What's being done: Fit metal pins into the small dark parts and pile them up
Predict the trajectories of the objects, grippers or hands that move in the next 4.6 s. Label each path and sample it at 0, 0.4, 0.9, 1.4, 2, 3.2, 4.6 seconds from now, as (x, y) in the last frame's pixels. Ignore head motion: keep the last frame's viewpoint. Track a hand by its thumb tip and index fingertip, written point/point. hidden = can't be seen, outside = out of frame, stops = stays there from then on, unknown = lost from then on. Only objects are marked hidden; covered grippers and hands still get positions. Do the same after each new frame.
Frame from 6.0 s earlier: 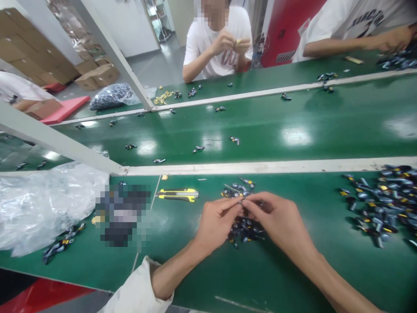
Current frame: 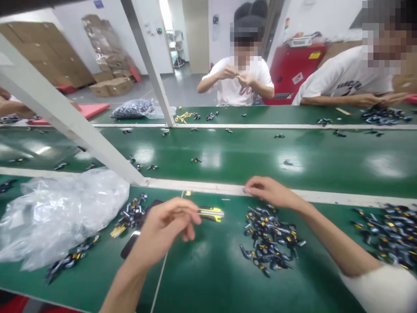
small dark part with yellow tab: (195, 160) (209, 172) (232, 194) (267, 226) (266, 229) (270, 230) (271, 236)
small dark plastic part: (246, 190) (265, 200) (299, 219) (298, 216) (291, 218) (299, 215) (297, 218)
left hand: (201, 215)/(207, 213) (218, 164)/(217, 159) (260, 214)/(270, 209) (268, 226)/(274, 220) (269, 229)/(274, 218) (269, 228)/(278, 221) (275, 231)/(282, 222)
right hand: (243, 191)/(243, 195) (271, 221)/(260, 209) (270, 217)/(257, 209) (277, 219)/(268, 218) (275, 223)/(268, 223) (275, 222)/(268, 221) (273, 228)/(268, 221)

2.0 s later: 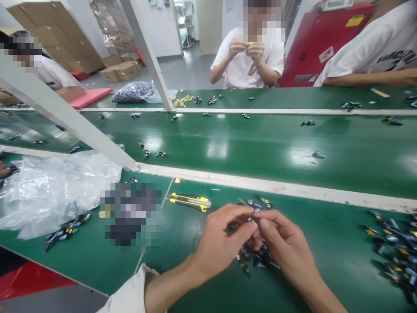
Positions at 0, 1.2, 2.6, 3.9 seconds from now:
small dark part with yellow tab: (232, 228) (233, 230) (230, 239) (246, 253)
small dark plastic part: (255, 219) (257, 219) (257, 222) (267, 264)
left hand: (251, 224)/(259, 214) (252, 224)/(263, 217) (256, 228)/(265, 219) (284, 288)/(297, 239)
right hand: (260, 218)/(253, 218) (259, 218)/(252, 216) (257, 225)/(253, 216) (266, 253)/(269, 288)

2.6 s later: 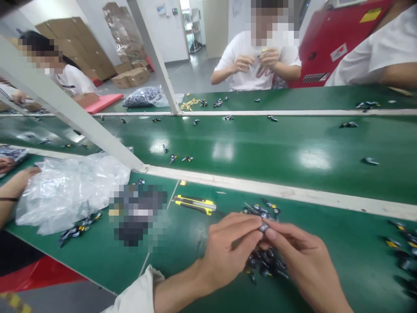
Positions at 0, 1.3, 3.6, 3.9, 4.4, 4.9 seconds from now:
small dark part with yellow tab: (235, 243) (249, 259) (238, 250) (240, 257) (242, 256) (244, 258)
small dark plastic part: (263, 228) (273, 272) (270, 247) (278, 246) (276, 252) (284, 259)
left hand: (262, 233)/(271, 224) (291, 299)/(306, 248) (272, 252)/(280, 239) (274, 255)/(286, 243) (270, 258)/(285, 245) (279, 264)/(289, 251)
right hand: (263, 230)/(259, 221) (273, 261)/(276, 297) (278, 255)/(269, 257) (279, 252)/(280, 267) (278, 258)/(276, 265) (287, 267)/(282, 275)

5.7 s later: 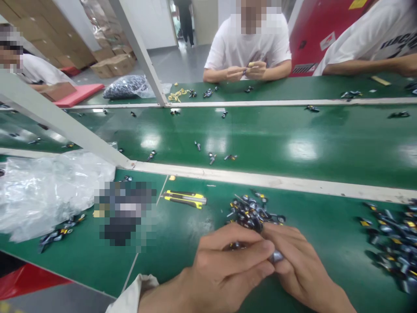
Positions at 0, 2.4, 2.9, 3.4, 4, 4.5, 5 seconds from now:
small dark plastic part: (198, 146) (198, 146) (220, 178) (254, 227) (261, 222) (261, 223) (262, 225)
right hand: (279, 268)/(266, 268) (227, 154)/(232, 149) (221, 171)/(221, 172) (251, 220)/(242, 213) (254, 219)/(250, 210) (256, 220)/(250, 214) (255, 219)/(249, 214)

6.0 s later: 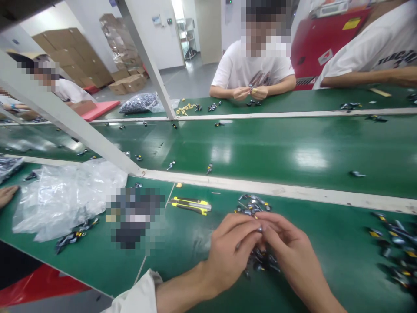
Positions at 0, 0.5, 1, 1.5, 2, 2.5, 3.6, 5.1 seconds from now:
small dark plastic part: (260, 228) (257, 225) (260, 225) (259, 226) (259, 230) (258, 230) (262, 234) (265, 242)
left hand: (257, 233)/(263, 226) (254, 230)/(263, 224) (252, 234)/(268, 228) (254, 232)/(262, 224) (257, 236)/(262, 225) (252, 231)/(262, 227) (259, 241)/(268, 229) (259, 245)/(269, 237)
right hand: (258, 221)/(252, 213) (259, 228)/(253, 214) (261, 223)/(256, 213) (258, 226)/(256, 214) (259, 233)/(258, 224) (256, 235)/(256, 228) (264, 237)/(261, 232) (262, 246)/(260, 239)

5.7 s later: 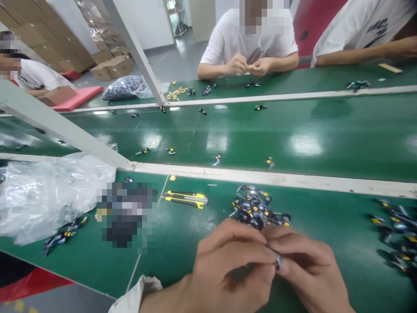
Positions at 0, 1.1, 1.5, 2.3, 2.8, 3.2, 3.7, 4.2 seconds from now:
small dark plastic part: (277, 261) (278, 260) (277, 261) (264, 227) (268, 233) (268, 233) (273, 245) (273, 247)
left hand: (272, 261)/(279, 263) (280, 266)/(271, 271) (277, 266)/(275, 270) (251, 240)/(271, 223) (262, 241)/(278, 232) (264, 244)/(280, 240) (275, 259)/(278, 247) (271, 258)/(279, 247)
right hand: (272, 261)/(270, 252) (277, 262)/(273, 256) (276, 263)/(272, 256) (262, 233)/(262, 229) (266, 235)/(267, 231) (265, 237)/(269, 235) (268, 245)/(273, 246) (271, 251)/(276, 251)

